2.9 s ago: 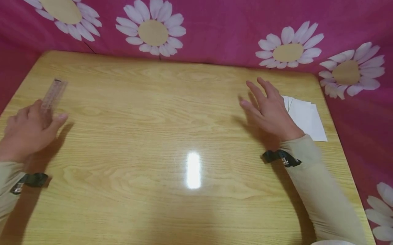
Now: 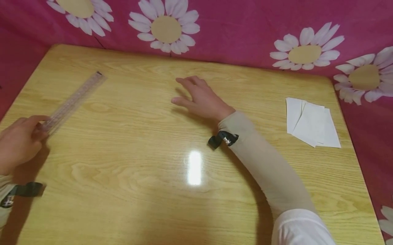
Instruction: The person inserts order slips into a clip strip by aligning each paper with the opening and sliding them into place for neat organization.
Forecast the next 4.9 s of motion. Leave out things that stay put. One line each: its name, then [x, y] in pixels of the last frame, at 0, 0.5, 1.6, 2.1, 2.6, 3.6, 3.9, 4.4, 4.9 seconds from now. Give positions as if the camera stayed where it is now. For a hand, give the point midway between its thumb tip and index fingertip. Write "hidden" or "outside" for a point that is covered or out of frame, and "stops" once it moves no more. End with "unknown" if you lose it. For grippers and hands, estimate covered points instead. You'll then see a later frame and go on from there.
clear plastic clip strip: [61, 114] [71, 110] [93, 104] [108, 103] [120, 103] [145, 102] [159, 100] [176, 99] [191, 96]
left hand: [55, 125] [60, 120] [76, 112] [89, 109] [105, 107] [126, 103] [137, 101] [154, 98] [171, 94]
right hand: [178, 91] [169, 91] [155, 89] [149, 91] [156, 97] [178, 101] [188, 101] [204, 101] [218, 100]

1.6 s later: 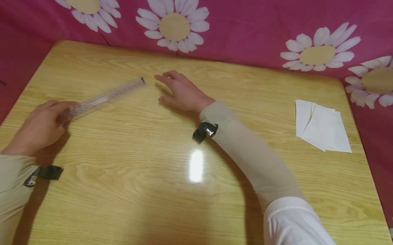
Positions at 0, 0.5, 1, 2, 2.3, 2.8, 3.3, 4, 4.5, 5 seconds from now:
clear plastic clip strip: [98, 102] [114, 102] [126, 102] [151, 101] [165, 100] [182, 99] [198, 96] [217, 94] [222, 95] [226, 94]
left hand: [81, 111] [94, 108] [110, 106] [131, 102] [143, 100] [161, 98] [177, 94] [195, 90] [200, 91] [203, 90]
right hand: [161, 89] [156, 90] [162, 97] [185, 100] [195, 101] [211, 102] [226, 100] [244, 99] [252, 99] [258, 99]

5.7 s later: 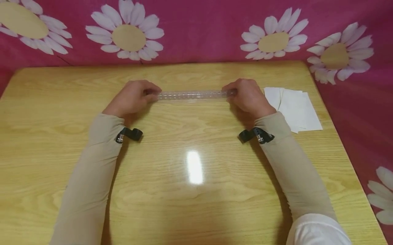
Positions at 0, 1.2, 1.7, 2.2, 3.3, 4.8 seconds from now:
white paper order slip: [292, 110] [292, 110] [292, 110] [295, 111] [294, 110] [290, 98]
right hand: [227, 95] [275, 89] [286, 104] [288, 115] [295, 109] [293, 97]

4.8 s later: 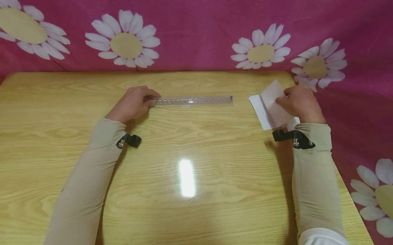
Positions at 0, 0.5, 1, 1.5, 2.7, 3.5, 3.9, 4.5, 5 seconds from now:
white paper order slip: [278, 104] [276, 97] [269, 96] [261, 98] [254, 104] [252, 106] [251, 107] [249, 110] [248, 111]
right hand: [280, 103] [277, 95] [273, 94] [264, 96] [252, 99] [250, 102] [249, 104] [248, 107] [247, 110]

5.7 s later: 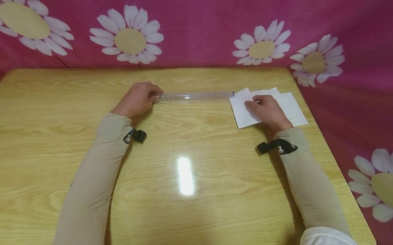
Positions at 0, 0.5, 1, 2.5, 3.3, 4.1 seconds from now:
white paper order slip: [245, 108] [242, 109] [240, 109] [233, 110] [231, 110] [228, 111]
right hand: [247, 105] [245, 107] [242, 106] [238, 109] [235, 110] [232, 110]

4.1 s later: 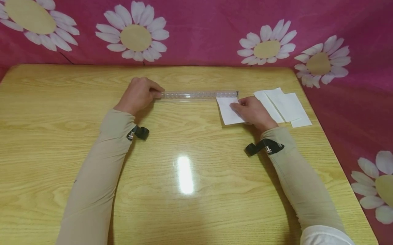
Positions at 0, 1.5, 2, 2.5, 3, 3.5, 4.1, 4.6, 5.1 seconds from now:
white paper order slip: [231, 110] [224, 109] [222, 110] [221, 110] [218, 110] [216, 110] [212, 109] [210, 110] [208, 110]
right hand: [235, 109] [229, 109] [228, 109] [226, 109] [223, 109] [221, 109] [218, 110] [215, 110] [214, 110]

